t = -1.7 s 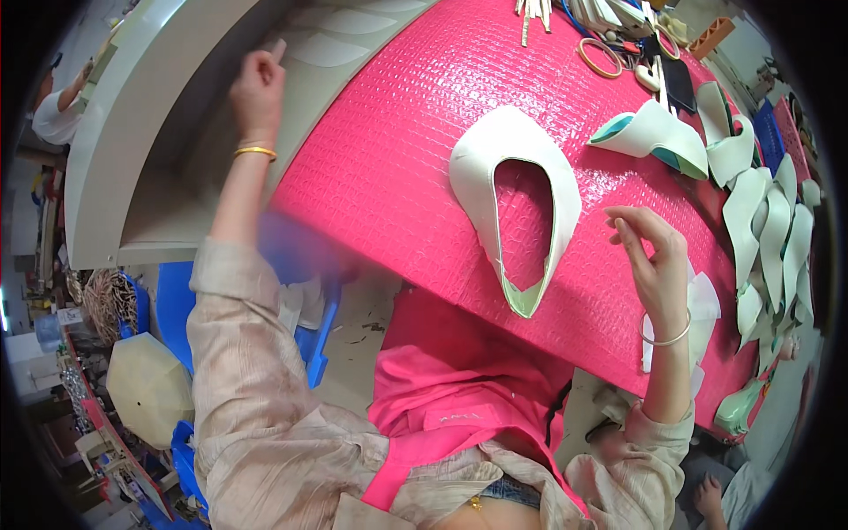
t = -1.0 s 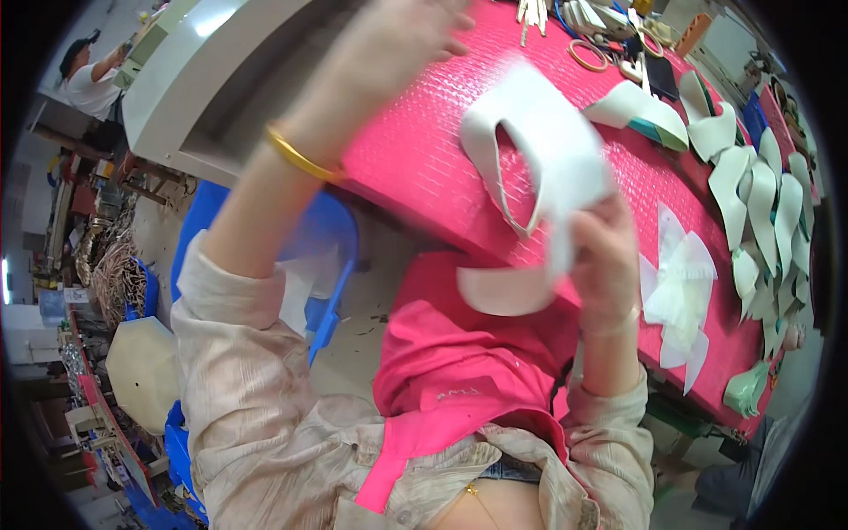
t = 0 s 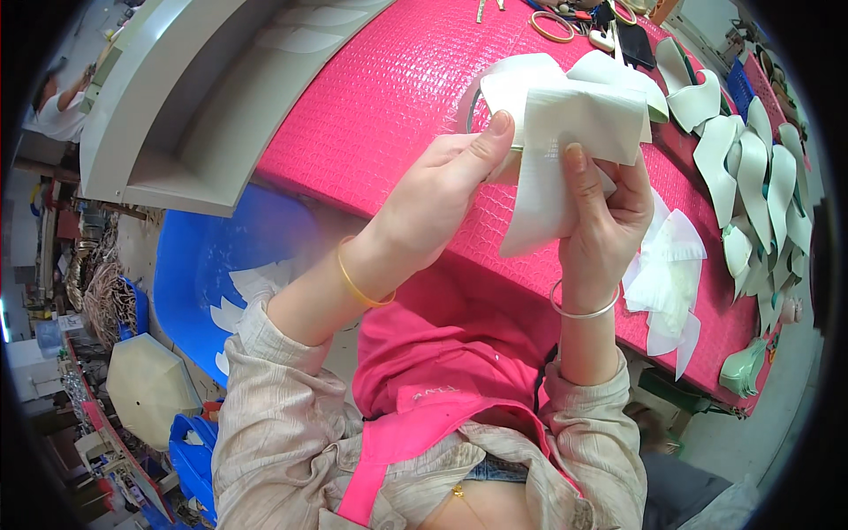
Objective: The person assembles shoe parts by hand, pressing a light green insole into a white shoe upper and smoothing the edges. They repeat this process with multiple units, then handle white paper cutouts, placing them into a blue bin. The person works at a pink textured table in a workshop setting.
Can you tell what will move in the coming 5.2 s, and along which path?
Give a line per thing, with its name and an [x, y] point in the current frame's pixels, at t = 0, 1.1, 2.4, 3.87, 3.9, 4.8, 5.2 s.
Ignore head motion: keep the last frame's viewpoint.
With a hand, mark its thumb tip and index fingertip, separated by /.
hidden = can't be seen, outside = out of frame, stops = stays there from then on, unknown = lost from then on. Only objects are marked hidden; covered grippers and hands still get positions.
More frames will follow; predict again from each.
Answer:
white shoe upper with green and teal lining: [510, 95] [521, 89] [494, 146] [463, 143] [463, 141] [520, 95] [487, 104]
thin white curved reinforcement sheet: [570, 139] [569, 93] [514, 186] [459, 143] [457, 142] [531, 91] [498, 108]
left hand: [497, 110]/[549, 142] outside/[586, 29] [493, 246]/[497, 239] [400, 102]/[446, 120] [400, 101]/[445, 121] [513, 205]/[502, 182] [513, 213]/[511, 199]
right hand: [569, 153]/[590, 111] [531, 129]/[567, 93] [526, 139]/[530, 136] [476, 198]/[464, 180] [481, 194]/[467, 176] [597, 130]/[545, 120] [539, 131]/[508, 128]

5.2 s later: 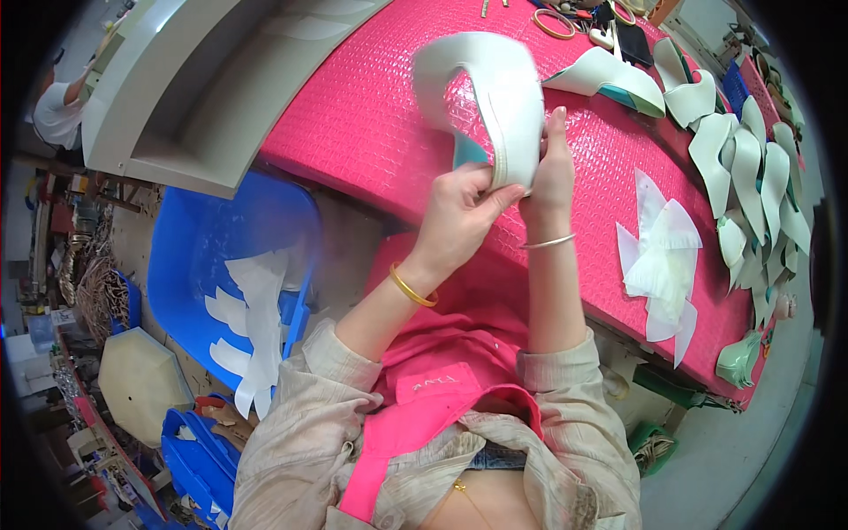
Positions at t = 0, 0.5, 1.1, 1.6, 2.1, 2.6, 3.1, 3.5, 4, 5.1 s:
white shoe upper with green and teal lining: [493, 93] [462, 73] [469, 152] [547, 116] [530, 127] [510, 151] [510, 159] [525, 168] [511, 163] [467, 163]
thin white curved reinforcement sheet: [506, 93] [455, 73] [478, 129] [507, 223] hidden hidden hidden hidden [521, 175] hidden
left hand: [521, 190]/[518, 178] [453, 114]/[424, 90] [390, 90]/[450, 90] [536, 9]/[579, 53] [518, 187]/[540, 164] [473, 245]/[517, 221] [502, 212]/[507, 191] [525, 211]/[530, 200] [493, 217]/[497, 208] [511, 222]/[521, 196]
right hand: [544, 117]/[513, 114] [447, 113]/[454, 94] [496, 65]/[482, 103] [575, 77]/[584, 53] [586, 85]/[584, 100] [522, 102]/[546, 111] [541, 210]/[533, 176] [587, 211]/[584, 207] [550, 213]/[545, 205] [533, 182]/[534, 172]

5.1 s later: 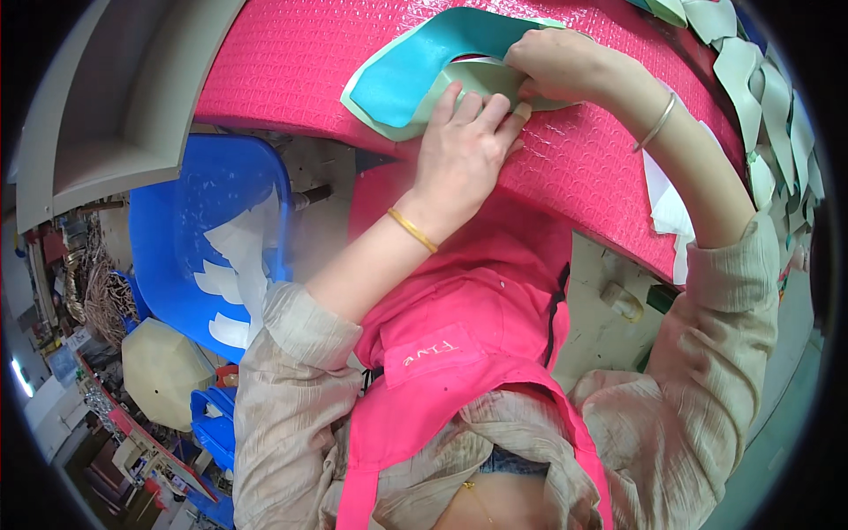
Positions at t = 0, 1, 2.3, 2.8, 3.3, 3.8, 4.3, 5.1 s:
white shoe upper with green and teal lining: [444, 73] [529, 49] [558, 54] [587, 39] [534, 50] [517, 53] [507, 56] [506, 47]
left hand: [511, 142]/[520, 108] [583, 131]/[586, 97] [580, 136]/[585, 108] [538, 132]/[528, 132] [493, 150]/[491, 149] [487, 155]/[492, 144] [508, 168]/[523, 137] [501, 167]/[516, 135]
right hand: [534, 91]/[534, 79] [563, 72]/[544, 48] [582, 80]/[568, 57] [615, 103]/[607, 81] [581, 122]/[568, 92] [539, 115]/[528, 90] [550, 110]/[532, 81] [549, 110]/[525, 77]

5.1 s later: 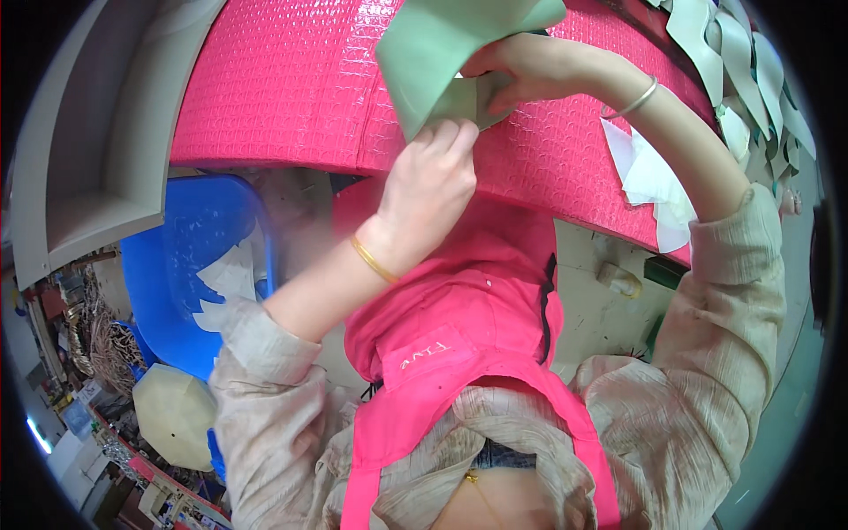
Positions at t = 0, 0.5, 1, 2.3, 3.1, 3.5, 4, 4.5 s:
white shoe upper with green and teal lining: [448, 50] [454, 53] [480, 51] [516, 41] [542, 65] [544, 71] [512, 60] [410, 98]
left hand: [462, 168]/[471, 134] [499, 158]/[501, 118] [527, 143]/[522, 107] [504, 195]/[514, 162] [540, 187]/[554, 147] [575, 202]/[581, 146] [609, 186]/[600, 163] [346, 109]/[313, 106]
right hand: [500, 104]/[473, 76] [507, 94]/[500, 82] [532, 76]/[513, 59] [590, 157]/[593, 157] [621, 190]/[623, 187] [625, 190]/[625, 184] [627, 122]/[611, 89] [441, 86]/[427, 70]

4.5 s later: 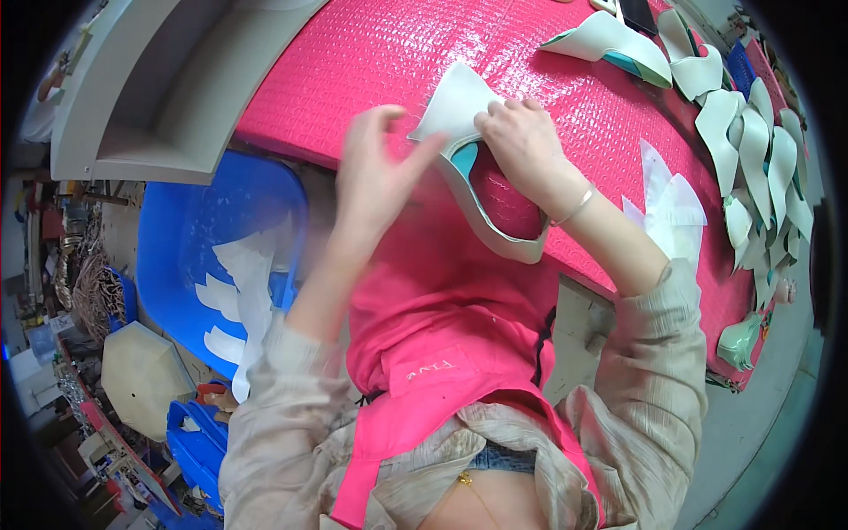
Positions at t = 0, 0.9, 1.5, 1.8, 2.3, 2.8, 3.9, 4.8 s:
white shoe upper with green and teal lining: [470, 146] [536, 192] [554, 235] [564, 191] [534, 170] [535, 192] [551, 195] [564, 184]
thin white curved reinforcement sheet: [457, 106] [536, 148] [556, 186] [506, 137] hidden hidden hidden hidden
left hand: [421, 141]/[393, 129] [549, 126]/[538, 96] [509, 204]/[513, 192] [535, 217]/[529, 187] [512, 245]/[516, 220] [509, 239]/[513, 201] [529, 198]/[536, 174] [545, 220]/[559, 195]
right hand: [498, 142]/[490, 126] [578, 185]/[575, 173] [587, 220]/[584, 207] [567, 155]/[564, 145] [559, 151]/[544, 104] [523, 175]/[514, 154] [545, 163]/[546, 142] [583, 190]/[585, 179]

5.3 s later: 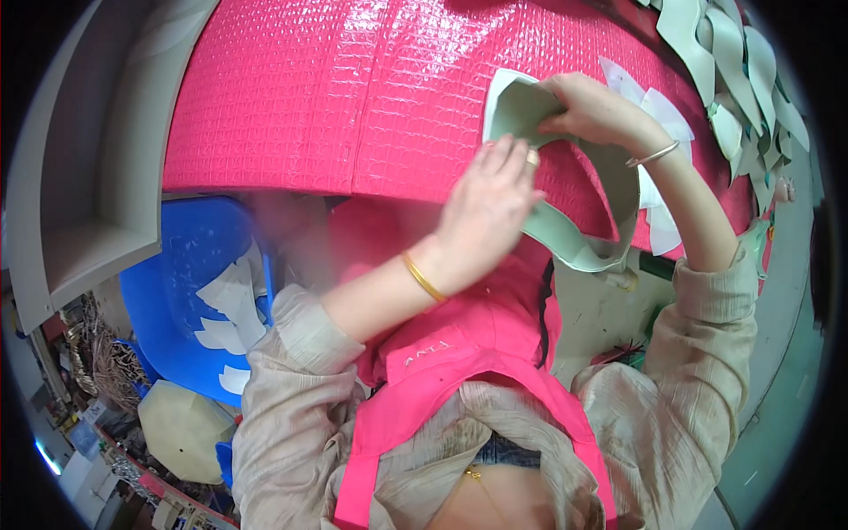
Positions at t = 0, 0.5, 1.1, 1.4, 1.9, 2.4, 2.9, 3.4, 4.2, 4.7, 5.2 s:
white shoe upper with green and teal lining: [556, 146] [554, 150] [571, 184] [550, 168] [550, 139] [554, 145] [558, 138] [563, 146] [554, 160] [513, 141] [517, 88]
left hand: [533, 193]/[536, 153] [544, 169]/[542, 149] [569, 92]/[576, 74] [594, 130]/[590, 117] [522, 186]/[526, 149] [545, 166]/[555, 135] [551, 165]/[558, 137] [564, 175]/[579, 146] [545, 182]/[573, 155] [499, 75]/[508, 40] [470, 85]/[492, 85]
right hand: [546, 132]/[533, 110] [547, 110]/[545, 90] [601, 150]/[595, 141] [585, 198]/[583, 186] [565, 123]/[576, 118] [559, 117]/[576, 108] [577, 136]/[581, 107] [619, 181]/[620, 130] [590, 236]/[586, 187] [537, 192]/[557, 113] [615, 144]/[617, 98]

